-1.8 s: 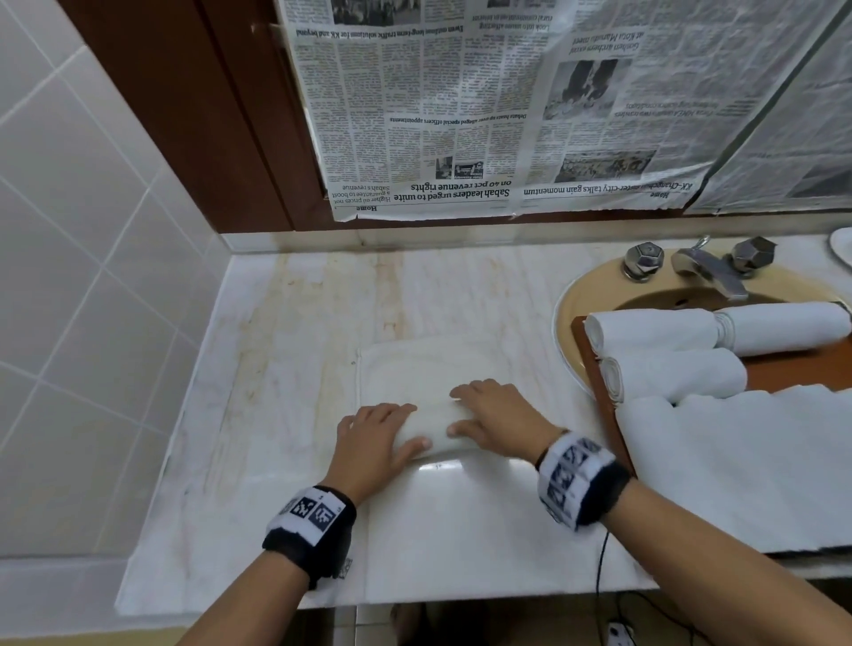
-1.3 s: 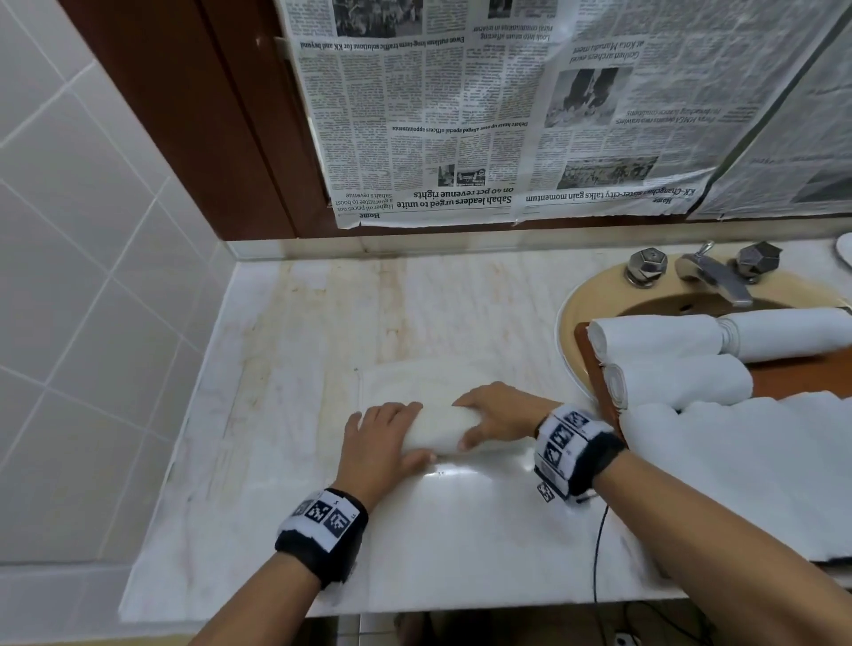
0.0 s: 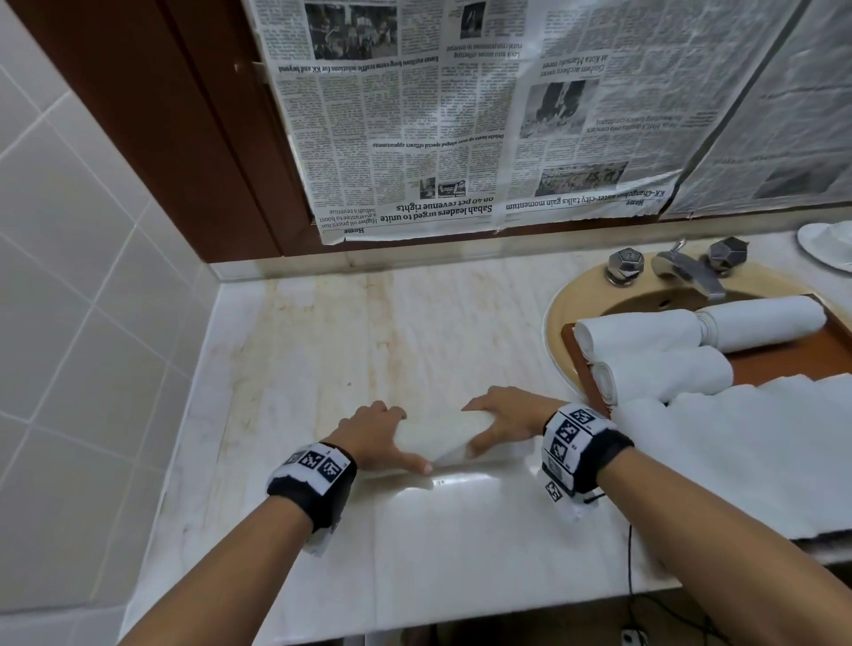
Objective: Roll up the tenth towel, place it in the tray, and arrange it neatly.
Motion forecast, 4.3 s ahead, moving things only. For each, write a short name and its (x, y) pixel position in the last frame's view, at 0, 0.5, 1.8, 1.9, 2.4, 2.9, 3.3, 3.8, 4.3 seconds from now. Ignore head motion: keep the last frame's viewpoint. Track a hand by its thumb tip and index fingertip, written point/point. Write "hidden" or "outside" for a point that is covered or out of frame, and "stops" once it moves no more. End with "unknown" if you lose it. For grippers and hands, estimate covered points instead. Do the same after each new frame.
off-white towel: (442, 436) (483, 468) (792, 353) (788, 360) (773, 357) (766, 355) (774, 357) (780, 353) (781, 353)
left hand: (432, 471)/(405, 415) (471, 514)/(449, 449) (807, 366)/(768, 343) (798, 370)/(759, 354) (775, 364)/(742, 356) (755, 357)/(719, 358) (738, 367)/(715, 354) (641, 423)/(614, 428) (618, 441)/(612, 426)
right hand: (463, 454)/(460, 418) (520, 506)/(527, 469) outside/(845, 326) outside/(834, 334) (851, 353)/(828, 319) outside/(851, 327) outside outside outside

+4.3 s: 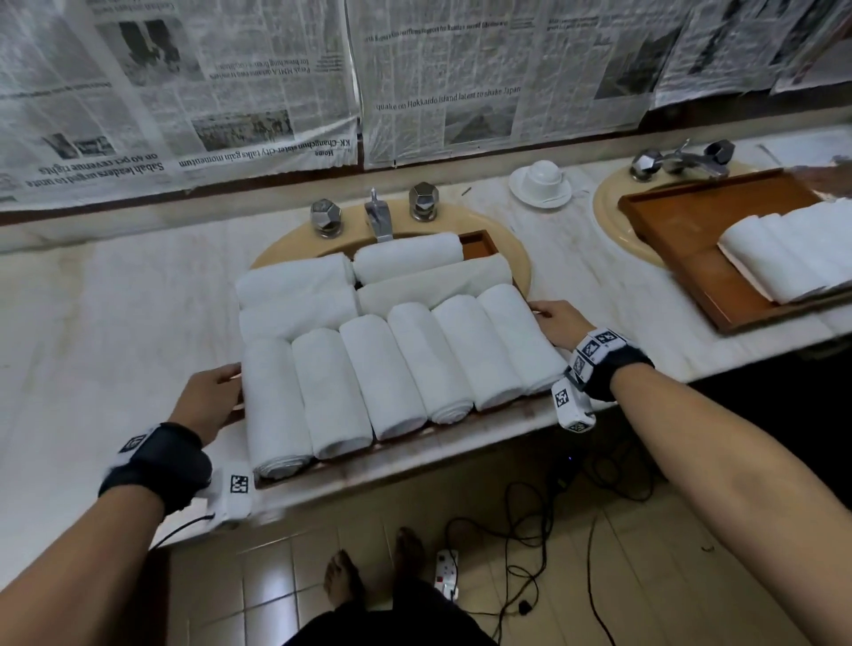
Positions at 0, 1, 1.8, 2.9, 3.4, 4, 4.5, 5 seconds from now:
off-white towel: (434, 285) (281, 338) (104, 337) (73, 334) (68, 335) (68, 335) (68, 335) (37, 326)
wooden tray of rolled white towels: (393, 341) (221, 410) (52, 409) (22, 395) outside outside outside outside
left hand: (251, 382)/(259, 370) outside/(30, 466) outside outside outside outside outside outside
right hand: (520, 315)/(519, 308) (392, 375)/(391, 361) (234, 360)/(234, 346) (211, 360)/(217, 360) (155, 413)/(178, 410) (51, 430)/(112, 376) (181, 434)/(183, 447) (177, 389)/(186, 409)

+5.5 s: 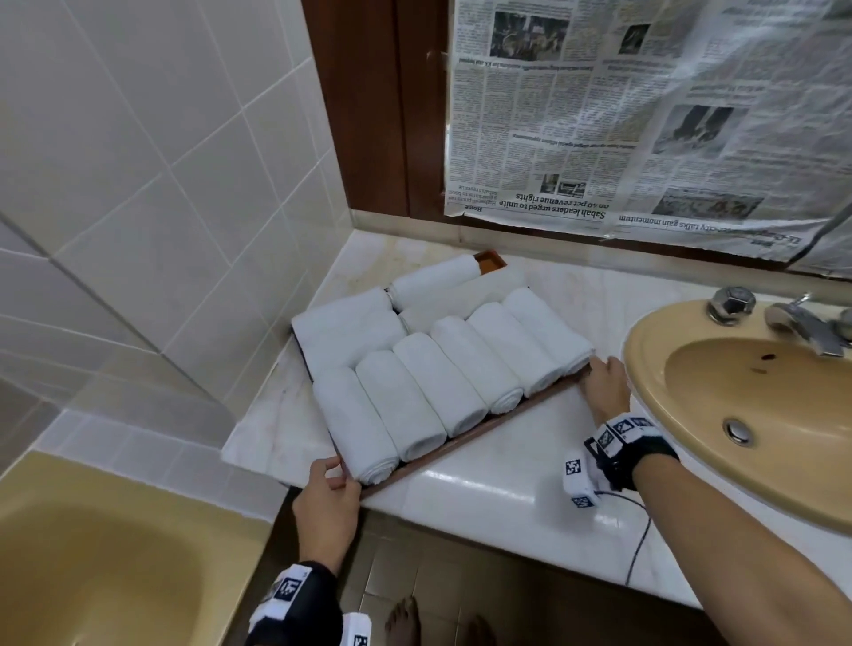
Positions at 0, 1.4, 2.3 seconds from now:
off-white towel: (462, 297) (415, 301) (379, 261)
wooden tray of rolled white towels: (429, 354) (413, 372) (387, 323)
left hand: (354, 477)/(345, 463) (362, 468)/(331, 458) (365, 420)/(333, 415)
right hand: (588, 359)/(597, 356) (464, 459)/(484, 417) (439, 452)/(469, 381)

